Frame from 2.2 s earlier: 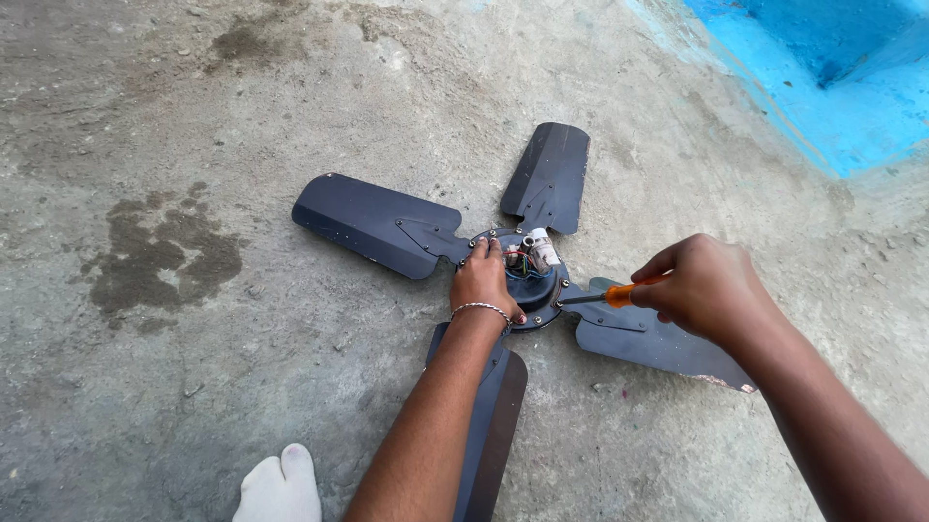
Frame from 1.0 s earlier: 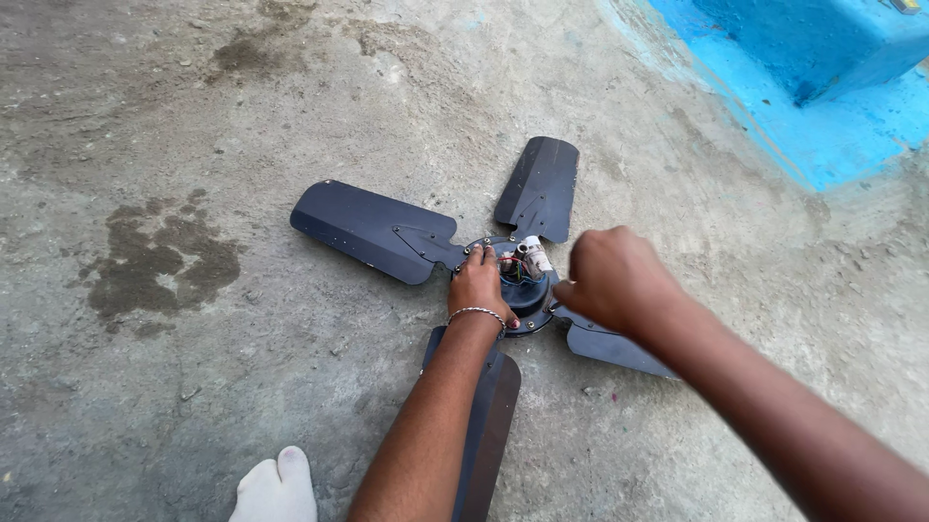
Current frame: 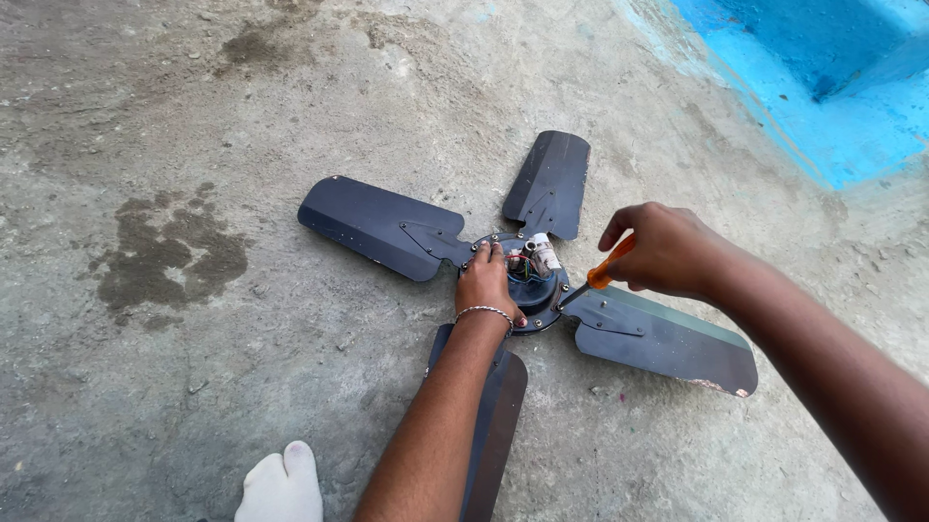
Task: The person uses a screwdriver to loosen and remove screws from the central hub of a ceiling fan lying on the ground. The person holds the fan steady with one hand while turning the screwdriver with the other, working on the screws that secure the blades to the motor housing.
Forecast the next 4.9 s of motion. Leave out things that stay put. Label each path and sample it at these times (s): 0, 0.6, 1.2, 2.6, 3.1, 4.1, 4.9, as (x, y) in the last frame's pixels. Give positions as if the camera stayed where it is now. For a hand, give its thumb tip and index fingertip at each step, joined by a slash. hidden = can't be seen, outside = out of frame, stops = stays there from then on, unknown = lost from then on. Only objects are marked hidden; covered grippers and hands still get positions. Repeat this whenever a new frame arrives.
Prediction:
orange-handled screwdriver: (599, 276) (604, 269) (603, 273) (617, 280) (615, 280) (626, 282) (617, 286)
right hand: (604, 275)/(616, 254) (618, 250)/(625, 237) (619, 237)/(608, 221) (639, 258)/(635, 258) (636, 262)/(632, 258) (650, 262)/(650, 264) (627, 285)/(636, 278)

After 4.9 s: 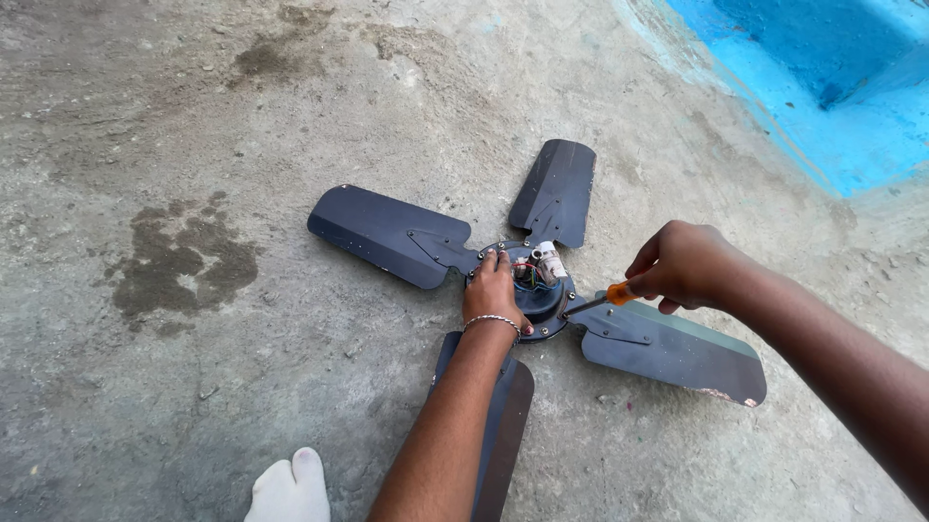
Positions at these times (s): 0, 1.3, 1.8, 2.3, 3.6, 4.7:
right hand: (628, 292)/(637, 285) (631, 286)/(640, 285) (633, 286)/(642, 283) (633, 289)/(641, 280) (618, 295)/(604, 284) (618, 302)/(597, 277)

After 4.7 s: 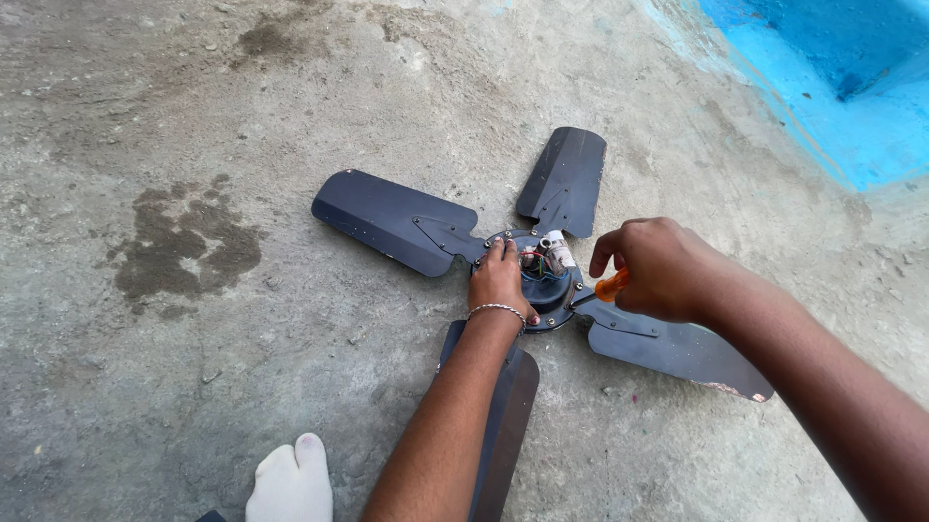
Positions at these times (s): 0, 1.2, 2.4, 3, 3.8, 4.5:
orange-handled screwdriver: (607, 289) (611, 287) (626, 286) (626, 286) (620, 286) (600, 292)
right hand: (625, 297)/(603, 272) (621, 269)/(608, 262) (653, 277)/(648, 259) (637, 277)/(634, 271) (633, 284)/(629, 274) (624, 293)/(600, 290)

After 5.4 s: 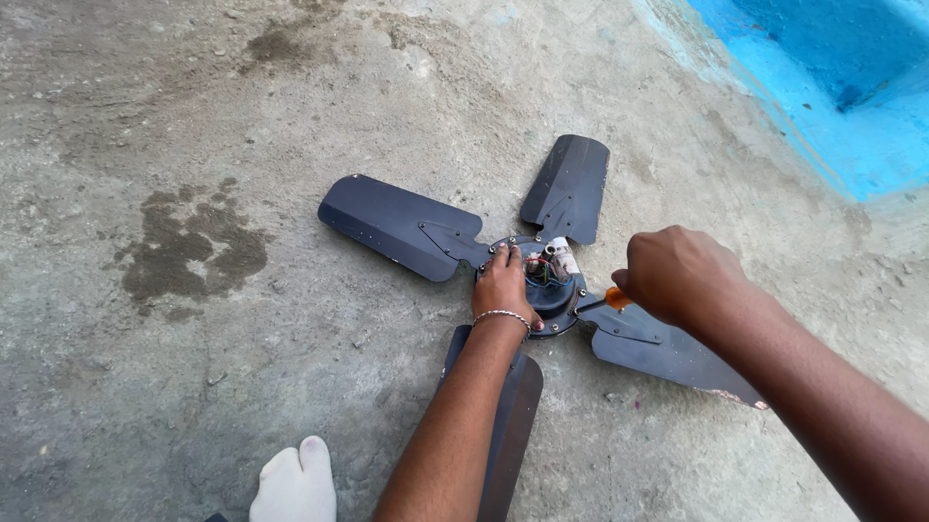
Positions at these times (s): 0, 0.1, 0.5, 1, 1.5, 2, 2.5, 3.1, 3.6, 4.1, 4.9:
orange-handled screwdriver: (614, 297) (610, 300) (609, 299) (621, 296) (617, 295) (589, 307) (616, 288) (626, 303) (625, 306) (615, 313) (629, 309)
left hand: (542, 331)/(511, 248) (541, 330)/(511, 247) (540, 330)/(510, 247) (540, 331)/(508, 247) (540, 331)/(509, 247) (540, 330)/(509, 247) (541, 328)/(510, 245) (542, 325)/(512, 243) (540, 328)/(509, 243) (538, 343)/(488, 256) (521, 398)/(495, 310)
right hand: (612, 283)/(648, 298) (611, 289)/(644, 296) (611, 292)/(649, 295) (646, 294)/(660, 296) (634, 301)/(633, 277) (613, 288)/(631, 294) (615, 289)/(638, 263) (635, 310)/(646, 295) (644, 311)/(644, 296) (620, 314)/(626, 300) (646, 323)/(628, 306)

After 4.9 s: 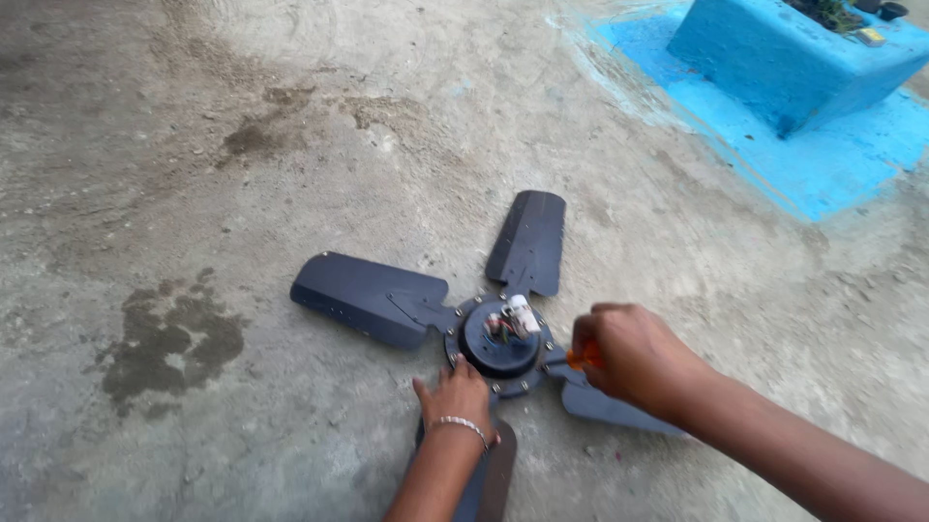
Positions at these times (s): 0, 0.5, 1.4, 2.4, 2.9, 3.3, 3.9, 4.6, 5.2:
orange-handled screwdriver: (579, 357) (571, 360) (582, 353) (603, 385) (598, 375) (598, 376) (592, 377) (590, 366) (629, 347)
left hand: (499, 450)/(467, 365) (506, 434)/(468, 346) (508, 448)/(469, 343) (509, 409)/(475, 347) (515, 417)/(474, 344) (514, 420)/(474, 344) (517, 427)/(475, 343) (515, 427)/(474, 343) (508, 429)/(471, 347)
right hand: (595, 369)/(578, 353) (583, 366)/(579, 355) (604, 363)/(600, 345) (620, 408)/(632, 385) (617, 398)/(619, 371) (622, 404)/(620, 379) (614, 405)/(610, 379) (603, 379)/(610, 363) (657, 365)/(658, 345)

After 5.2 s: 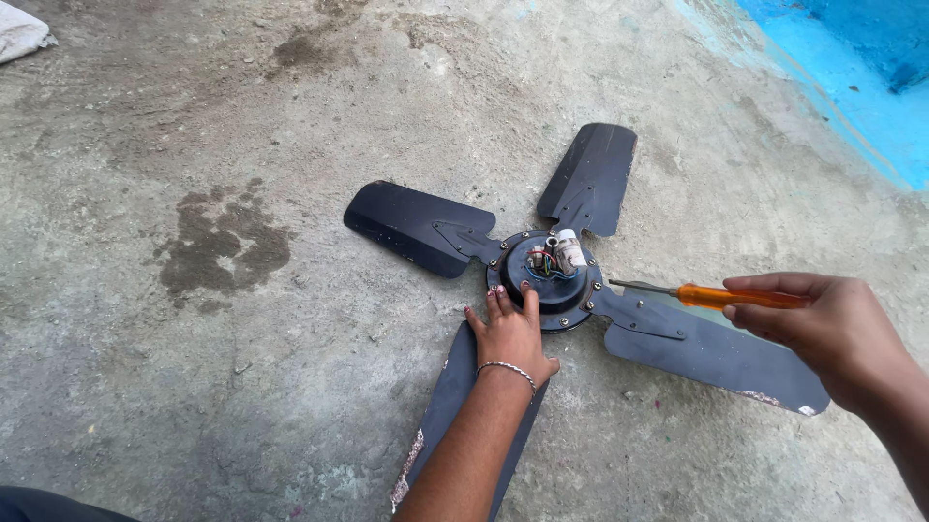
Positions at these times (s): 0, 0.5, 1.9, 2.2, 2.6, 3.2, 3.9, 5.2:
orange-handled screwdriver: (703, 296) (687, 301) (652, 279) (637, 271) (638, 265) (657, 287) (648, 282) (614, 293)
left hand: (554, 368)/(522, 282) (528, 363)/(522, 279) (537, 359)/(526, 272) (568, 344)/(531, 261) (571, 342)/(531, 254) (571, 342)/(530, 246) (570, 343)/(527, 251) (566, 347)/(539, 250)
right hand: (734, 317)/(736, 297) (717, 319)/(731, 303) (668, 278)/(678, 261) (636, 261)/(647, 250) (649, 252)/(647, 247) (669, 285)/(675, 279) (656, 294)/(658, 277) (636, 277)/(637, 276)

